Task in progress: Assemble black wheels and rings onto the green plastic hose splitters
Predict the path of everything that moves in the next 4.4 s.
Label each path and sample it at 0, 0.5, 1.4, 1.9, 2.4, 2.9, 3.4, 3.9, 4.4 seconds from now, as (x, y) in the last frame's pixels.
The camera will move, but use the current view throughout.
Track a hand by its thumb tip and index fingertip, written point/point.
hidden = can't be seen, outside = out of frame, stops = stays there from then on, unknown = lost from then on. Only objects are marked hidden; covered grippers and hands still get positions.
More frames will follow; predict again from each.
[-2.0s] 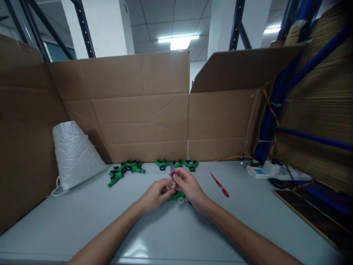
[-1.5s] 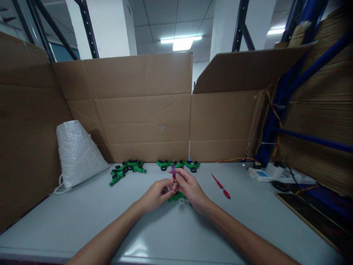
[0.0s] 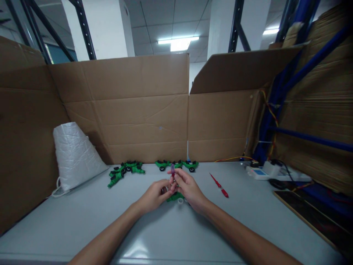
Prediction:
right hand: (175, 174)/(170, 173) (174, 175)/(174, 176) (173, 175)/(169, 177) (171, 178)/(175, 179) (173, 176)/(170, 176) (171, 178)/(173, 181) (173, 175)/(169, 175) (172, 177)/(172, 180) (174, 175)/(170, 176)

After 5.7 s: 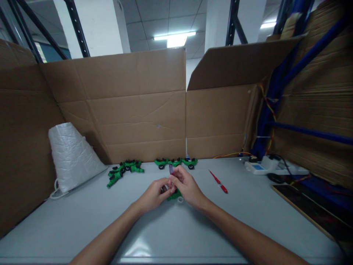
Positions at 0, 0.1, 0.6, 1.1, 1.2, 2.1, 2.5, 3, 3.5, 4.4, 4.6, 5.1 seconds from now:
right hand: (170, 176)/(173, 178) (171, 176)/(171, 177) (170, 176)/(172, 180) (170, 177)/(173, 181) (170, 176)/(173, 180) (170, 176)/(168, 179) (170, 176)/(174, 179) (171, 174)/(169, 175) (170, 175)/(175, 176) (171, 174)/(171, 175) (171, 175)/(173, 175) (172, 176)/(170, 164)

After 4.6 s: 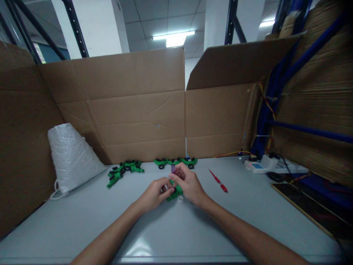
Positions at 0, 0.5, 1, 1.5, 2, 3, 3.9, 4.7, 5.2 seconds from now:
green plastic hose splitter: (175, 191) (174, 192) (175, 192) (175, 191) (175, 191) (169, 186) (167, 185) (166, 181) (165, 181)
purple-handled screwdriver: (173, 175) (173, 175) (174, 176) (174, 174) (175, 176) hidden hidden (196, 180) (196, 180)
left hand: (175, 190)/(172, 192) (175, 189)/(171, 194) (175, 190)/(171, 194) (175, 190)/(171, 194) (174, 190)/(171, 193) (163, 182)/(166, 183) (170, 191)/(169, 183) (163, 186)/(165, 176) (163, 186)/(166, 180)
right hand: (171, 175)/(173, 175) (172, 176)/(170, 164) (176, 171)/(169, 162) (173, 172)/(171, 166) (173, 174)/(172, 168) (190, 167)/(187, 162) (192, 173)/(193, 169) (191, 193)/(192, 192) (189, 194)/(192, 191)

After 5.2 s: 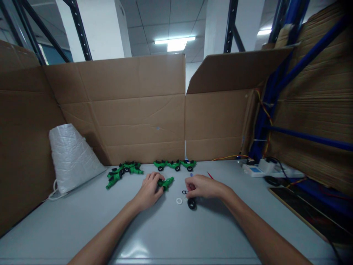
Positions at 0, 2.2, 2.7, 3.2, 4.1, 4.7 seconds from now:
small black plastic fitting: (192, 198) (193, 197) (193, 197) (193, 197) (191, 196) (177, 170)

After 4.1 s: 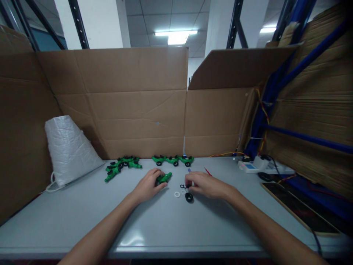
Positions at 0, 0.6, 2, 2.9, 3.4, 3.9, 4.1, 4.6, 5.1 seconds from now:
small black plastic fitting: (188, 190) (175, 165) (173, 166) (167, 173) (167, 173) (167, 172) (166, 173) (167, 175) hidden
left hand: (167, 184)/(167, 177) (164, 187)/(166, 181) (164, 172)/(162, 172) (166, 175)/(161, 175) (166, 175)/(163, 178) (168, 178)/(170, 173) (170, 183)/(168, 178) stops
right hand: (191, 188)/(188, 188) (175, 165)/(173, 164) (174, 165)/(172, 165) (167, 172)/(167, 171) (167, 174)/(167, 171) (166, 174)/(167, 170) (166, 176)/(167, 172) (165, 174)/(168, 174) (167, 173)/(172, 178)

